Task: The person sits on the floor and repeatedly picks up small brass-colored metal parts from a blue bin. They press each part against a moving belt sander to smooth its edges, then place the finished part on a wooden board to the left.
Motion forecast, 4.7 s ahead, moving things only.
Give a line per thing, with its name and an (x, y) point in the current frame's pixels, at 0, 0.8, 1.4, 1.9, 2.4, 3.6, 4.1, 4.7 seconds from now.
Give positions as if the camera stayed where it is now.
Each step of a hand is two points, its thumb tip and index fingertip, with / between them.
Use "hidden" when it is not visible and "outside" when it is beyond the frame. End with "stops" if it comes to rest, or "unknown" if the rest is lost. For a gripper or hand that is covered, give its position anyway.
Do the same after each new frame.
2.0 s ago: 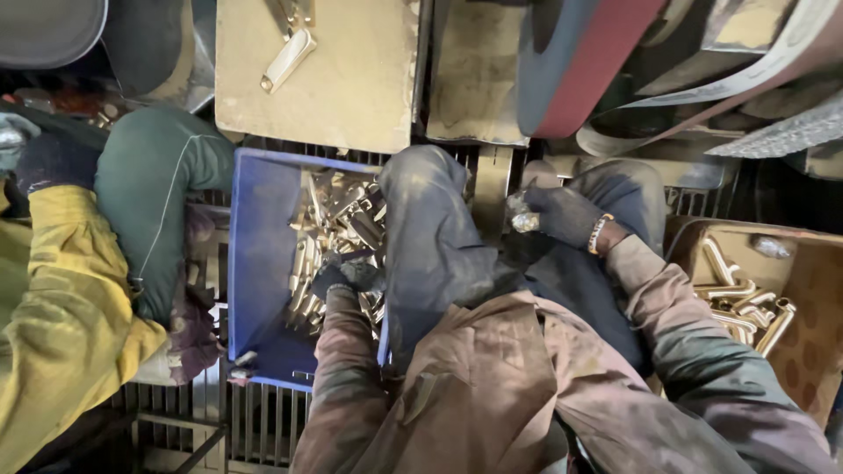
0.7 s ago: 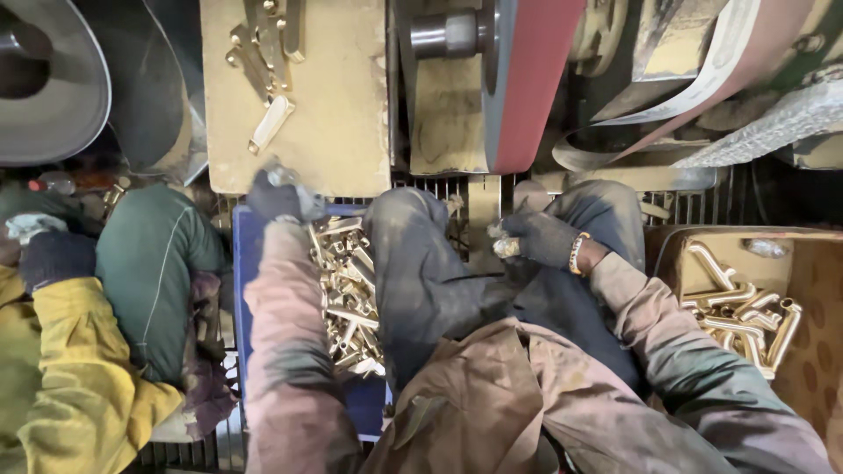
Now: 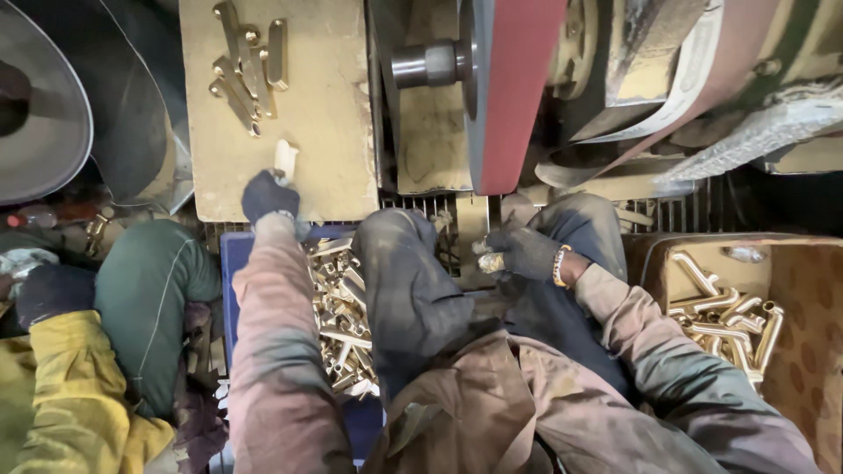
brass lever handle: (285, 163) (434, 320) (519, 293) (514, 293) (500, 304) (479, 203) (487, 241) (515, 334)
pale blue-grey rag: (298, 226) (395, 361) (386, 335) (373, 328) (449, 326) (438, 228) (446, 273) (461, 364)
left hand: (284, 189)/(280, 179) (400, 302)/(414, 287) (368, 300)/(354, 271) (378, 312)/(379, 287) (424, 283)/(423, 255) (432, 202)/(438, 201) (438, 240)/(457, 227) (441, 321)/(446, 291)
right hand: (484, 264)/(477, 251) (486, 346)/(467, 292) (548, 286)/(544, 266) (543, 286)/(533, 266) (533, 308)/(523, 269) (506, 200)/(499, 199) (524, 234)/(518, 213) (539, 340)/(530, 294)

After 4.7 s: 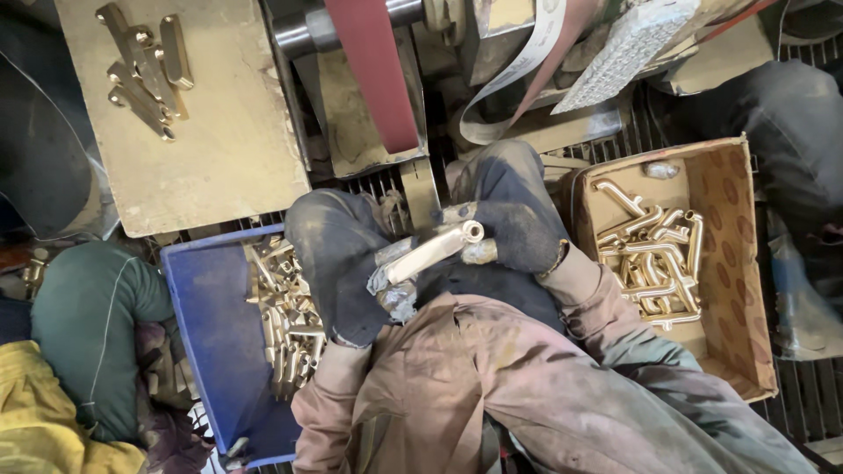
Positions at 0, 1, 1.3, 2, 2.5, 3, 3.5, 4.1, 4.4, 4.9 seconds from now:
brass lever handle: (432, 252) (436, 153) (431, 151) (415, 148) (407, 146) (431, 146) (408, 143) (416, 144) (411, 142) (440, 193)
pale blue-grey rag: (396, 296) (411, 184) (405, 182) (396, 178) (396, 181) (413, 176) (398, 174) (406, 177) (400, 177) (402, 229)
left hand: (370, 260)/(369, 230) (402, 157)/(411, 151) (396, 153)/(405, 146) (376, 151)/(390, 146) (382, 154)/(390, 147) (391, 151)/(402, 146) (382, 150)/(393, 143) (384, 153)/(396, 146) (381, 151)/(394, 143) (401, 207)/(408, 187)
right hand: (463, 258)/(448, 217) (454, 164)/(463, 141) (452, 155)/(458, 137) (433, 141)/(437, 131) (428, 143)/(431, 140) (454, 143)/(457, 137) (432, 137)/(433, 140) (447, 138)/(443, 139) (437, 134)/(431, 135) (477, 200)/(472, 173)

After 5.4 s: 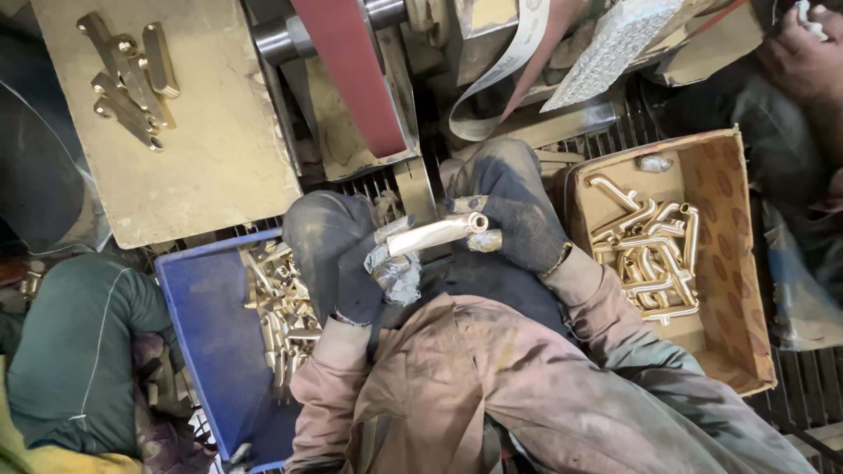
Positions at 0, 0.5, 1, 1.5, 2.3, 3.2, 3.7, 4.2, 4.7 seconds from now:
brass lever handle: (435, 234) (437, 236) (416, 203) (399, 162) (415, 188) (411, 199) (414, 178) (414, 181) (411, 224)
pale blue-grey rag: (398, 275) (401, 273) (385, 244) (380, 200) (393, 238) (388, 228) (396, 195) (399, 193) (398, 247)
left hand: (387, 242)/(376, 212) (404, 261)/(404, 224) (376, 219)/(381, 196) (368, 177)/(369, 170) (402, 224)/(394, 194) (395, 215)/(393, 186) (398, 173)/(398, 160) (398, 168)/(401, 163) (405, 232)/(400, 205)
right hand: (469, 244)/(460, 207) (467, 253)/(457, 215) (454, 200)/(444, 175) (425, 147)/(421, 148) (446, 175)/(427, 146) (432, 214)/(425, 189) (422, 207)/(421, 188) (427, 207)/(420, 203) (424, 240)/(423, 224)

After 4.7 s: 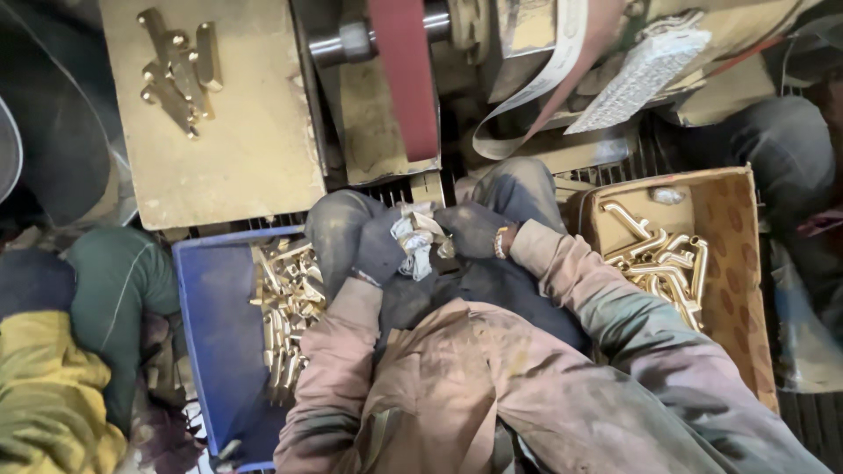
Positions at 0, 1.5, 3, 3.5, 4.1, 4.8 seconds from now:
brass lever handle: (169, 113) hidden (163, 99) (201, 207) (360, 266) (428, 232)
pale blue-grey rag: (415, 249) (296, 301) (222, 156) (251, 245) (355, 321) (402, 292)
left hand: (423, 235)/(421, 208) (294, 272)/(295, 267) (190, 130)/(184, 134) (216, 227)/(225, 231) (331, 273)/(346, 276) (406, 248)/(399, 234)
right hand: (440, 245)/(440, 229) (429, 236)/(428, 221) (415, 229)/(415, 213) (418, 228)/(414, 211) (431, 232)/(420, 233) (463, 226)/(446, 204)

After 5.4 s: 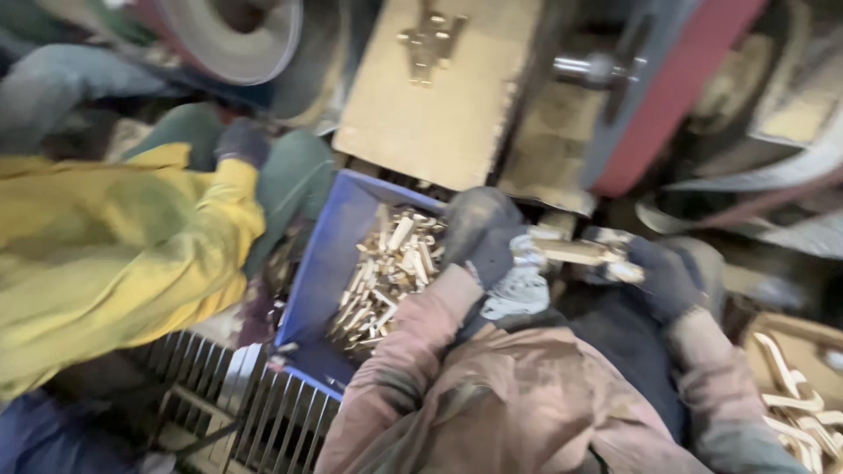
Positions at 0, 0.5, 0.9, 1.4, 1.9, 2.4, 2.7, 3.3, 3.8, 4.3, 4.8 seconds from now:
brass lever handle: (572, 252) (578, 236) (580, 205) (580, 204) (587, 205) (593, 271) (620, 269) (607, 267) (595, 275) (619, 233) (616, 219)
pale blue-grey rag: (516, 292) (526, 278) (540, 249) (540, 245) (545, 238) (532, 280) (471, 255) (457, 261) (541, 282) (571, 240) (573, 230)
left hand: (520, 239)/(527, 226) (535, 238)/(546, 221) (543, 206)/(554, 194) (543, 199)/(549, 189) (547, 197)/(557, 192) (528, 253)/(539, 241) (463, 226)/(466, 218) (457, 261)/(455, 247) (549, 266)/(563, 248) (585, 224)/(595, 216) (578, 207)/(588, 201)
right hand: (625, 258)/(619, 244) (623, 249)/(613, 231) (623, 217)/(617, 206) (620, 211)/(611, 211) (618, 210)/(612, 210) (621, 295)/(626, 264) (642, 286)/(650, 262) (630, 287)/(640, 264) (622, 305)/(630, 270) (640, 255)/(659, 250) (646, 226)/(662, 222)

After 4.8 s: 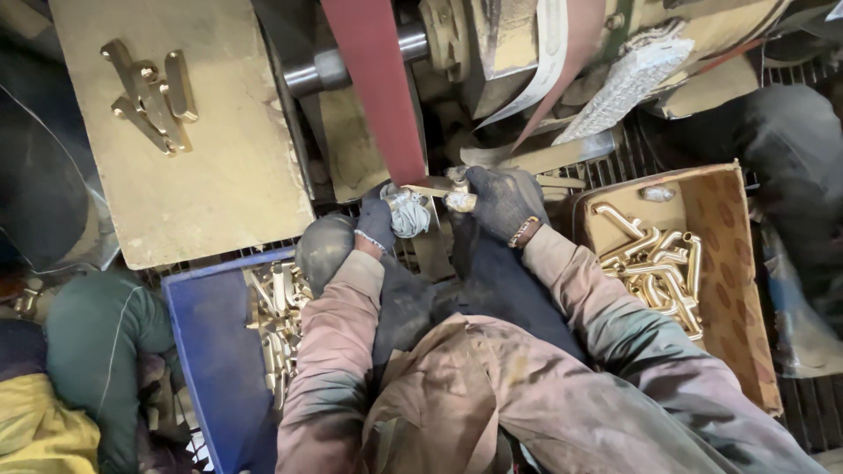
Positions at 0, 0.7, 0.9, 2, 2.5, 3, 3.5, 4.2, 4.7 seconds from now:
brass lever handle: (432, 191) (418, 185) (425, 186) (419, 187) (434, 182) (418, 184) (437, 193) (459, 280) (444, 264)
pale blue-grey rag: (410, 215) (400, 211) (405, 212) (407, 214) (415, 208) (403, 212) (414, 221) (416, 318) (402, 300)
left hand: (400, 193)/(405, 181) (389, 192)/(393, 182) (397, 191)/(399, 178) (392, 191)/(397, 182) (409, 188)/(408, 176) (385, 185)/(394, 176) (403, 198)/(410, 182) (427, 304)/(426, 266) (411, 287)/(409, 253)
right hand: (450, 194)/(462, 179) (441, 185)/(444, 170) (458, 183)/(454, 174) (443, 183)/(445, 182) (459, 182)/(457, 183) (439, 177)/(434, 177) (473, 190)/(463, 190) (496, 292)/(486, 256) (479, 274)/(471, 240)

